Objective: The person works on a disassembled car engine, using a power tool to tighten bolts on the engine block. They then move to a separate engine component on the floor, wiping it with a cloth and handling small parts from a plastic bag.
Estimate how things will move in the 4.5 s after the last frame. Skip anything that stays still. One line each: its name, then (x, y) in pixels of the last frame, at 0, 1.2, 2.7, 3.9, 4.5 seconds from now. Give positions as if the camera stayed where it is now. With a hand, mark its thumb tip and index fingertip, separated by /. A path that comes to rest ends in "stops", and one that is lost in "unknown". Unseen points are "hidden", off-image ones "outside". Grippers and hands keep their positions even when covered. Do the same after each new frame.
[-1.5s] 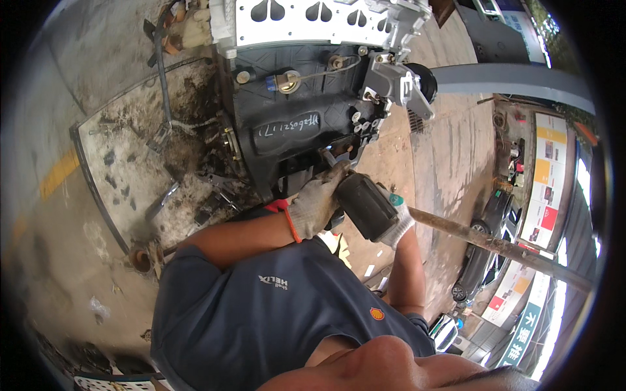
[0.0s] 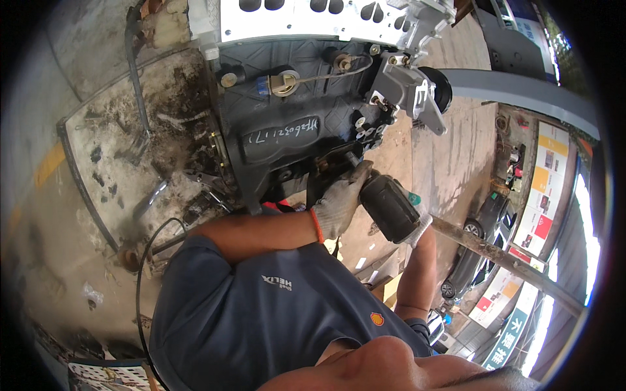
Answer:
black cordless impact wrench: (389, 207) (374, 222) (377, 224) (367, 220) (386, 234)
left hand: (357, 190)/(366, 160) (354, 183)/(366, 185) (355, 209)/(366, 188) (349, 203)/(354, 172) (351, 215)/(367, 183)
right hand: (397, 185)/(380, 182) (374, 218)/(374, 195) (361, 235)/(358, 213) (360, 228)/(357, 203) (367, 223)/(367, 204)

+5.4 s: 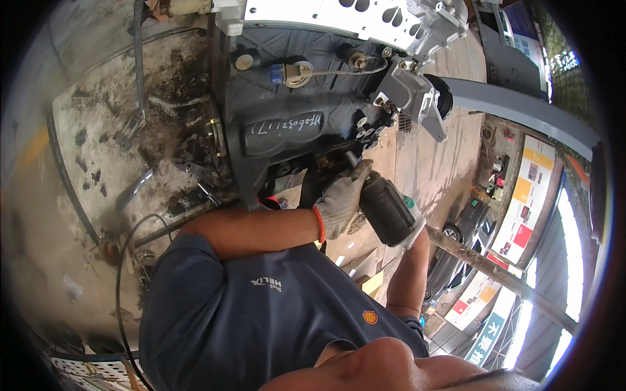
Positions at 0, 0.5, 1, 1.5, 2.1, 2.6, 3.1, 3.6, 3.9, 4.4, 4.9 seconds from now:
black cordless impact wrench: (386, 209) (388, 236) (371, 218) (369, 215) (363, 219) (350, 212) (349, 211) (354, 246) (321, 236) (302, 238) (287, 240)
left hand: (369, 168)/(367, 177) (368, 199)/(373, 197) (353, 177)/(360, 183) (350, 190)/(353, 175) (343, 182)/(354, 184) (338, 166)/(351, 168) (344, 170)/(359, 176) (340, 253)/(345, 246) (323, 211)/(315, 194) (316, 226)/(303, 211) (357, 151)/(346, 113)
right hand: (392, 195)/(378, 187) (374, 237)/(373, 217) (371, 223)/(365, 205) (378, 198)/(366, 194) (358, 234)/(356, 213) (350, 224)/(347, 201) (354, 218)/(350, 198) (336, 241)/(341, 229) (307, 238)/(317, 229) (272, 254)/(275, 249) (279, 247)/(280, 241)

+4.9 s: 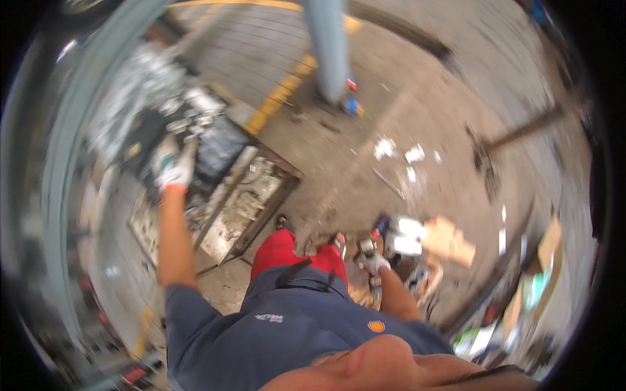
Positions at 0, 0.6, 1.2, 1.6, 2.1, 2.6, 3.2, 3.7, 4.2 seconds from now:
black cordless impact wrench: (368, 251) (352, 245) (349, 207) (344, 208) stops
left hand: (189, 143)/(168, 138) (144, 179)/(142, 168) (168, 183)/(161, 174) (165, 187)/(157, 174) (191, 145)/(171, 137) (197, 131)/(197, 126) (166, 279)/(161, 272) (184, 291)/(180, 285) (178, 282)/(166, 278)
right hand: (360, 264)/(366, 258) (344, 248)/(353, 251) (349, 211)/(351, 205) (334, 237)/(339, 239) (369, 221)/(366, 222) (219, 160)/(218, 146) (204, 181)/(213, 160) (203, 177)/(209, 164) (198, 177)/(205, 163)

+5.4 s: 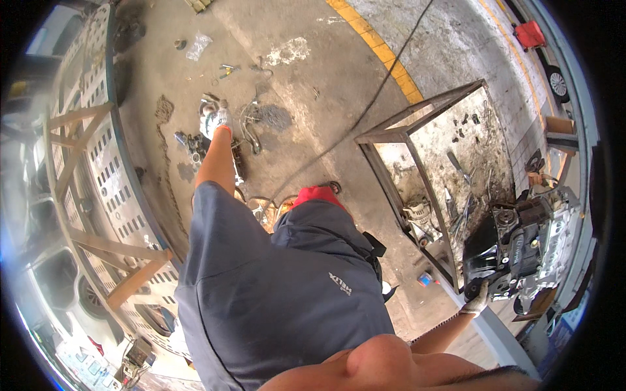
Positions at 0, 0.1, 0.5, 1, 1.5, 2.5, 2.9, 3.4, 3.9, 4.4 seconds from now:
rusty round metal engine part: (209, 106) (200, 107) (189, 103) hidden hidden hidden hidden hidden hidden hidden
left hand: (226, 102)/(215, 113) (237, 111)/(230, 118) (355, 179)/(353, 175) (277, 176)/(269, 172) (423, 179)/(432, 166) (507, 250)/(506, 239) (498, 276)/(507, 267) (435, 346)/(434, 344) (397, 388)/(397, 385) (368, 367)/(368, 364)
right hand: (486, 281)/(487, 281) (486, 279)/(488, 278) (485, 281)/(486, 280) (484, 282)/(486, 278) (482, 278)/(482, 283) (479, 280)/(486, 277) (330, 302)/(320, 302) (310, 276)/(303, 272) (385, 379)/(389, 374) (377, 384)/(376, 378)

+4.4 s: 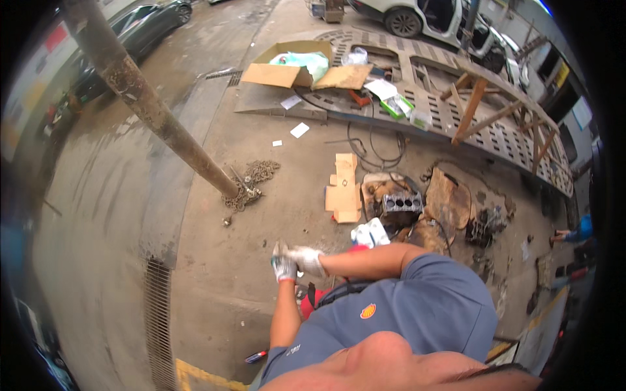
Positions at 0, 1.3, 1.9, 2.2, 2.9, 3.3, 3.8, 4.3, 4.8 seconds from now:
white work glove with orange cuff: (301, 257) (238, 151) (279, 96) (288, 95) (355, 96) (365, 88) (349, 57) (333, 42) (333, 53)
long clear plastic bag: hidden (398, 105) (398, 105) (398, 105) (400, 108) (383, 87) (358, 57) (341, 43) (328, 55)
left hand: (285, 244)/(287, 246) (247, 154)/(244, 157) (281, 97)/(276, 100) (291, 88)/(293, 99) (353, 94)/(354, 97) (364, 86)/(366, 90) (351, 57)/(351, 61) (330, 42)/(335, 48) (335, 54)/(337, 59)
right hand: (279, 252)/(277, 252) (315, 109)/(318, 110) (357, 146)/(358, 153) (376, 129)/(376, 133) (401, 115)/(407, 116) (384, 91)/(386, 93) (355, 59)/(361, 59) (350, 42)/(355, 41) (336, 56)/(343, 54)

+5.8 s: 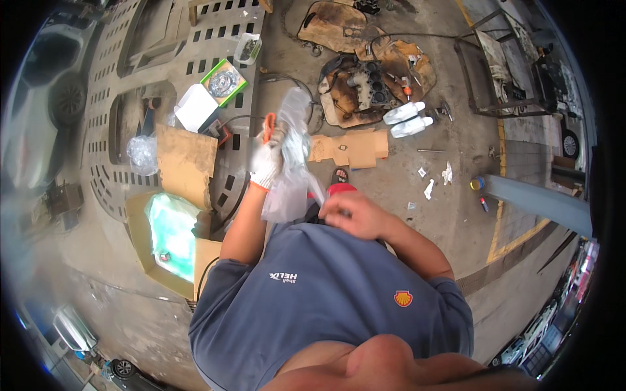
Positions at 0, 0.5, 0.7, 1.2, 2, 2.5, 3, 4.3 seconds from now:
white work glove with orange cuff: (269, 130) (274, 132) (258, 126) (319, 164) (332, 174) (315, 158) (333, 185) (339, 88)
long clear plastic bag: (291, 161) (293, 161) (282, 152) (323, 181) hidden hidden (308, 160) hidden
clear bag of green gaskets and O-rings: hidden (300, 162) (337, 151) (392, 188) (379, 179) (369, 164) (340, 196) (353, 93)
left hand: (276, 129)/(279, 124) (283, 130)/(283, 119) (275, 126)/(271, 114) (335, 167)/(333, 159) (356, 176)/(362, 169) (334, 161)/(334, 155) (343, 191)/(343, 189) (357, 87)/(354, 100)
right hand: (328, 220)/(321, 213) (307, 165)/(311, 152) (346, 160)/(348, 153) (406, 193)/(405, 181) (396, 192)/(389, 184) (393, 182)/(389, 182) (341, 198)/(343, 196) (350, 102)/(355, 101)

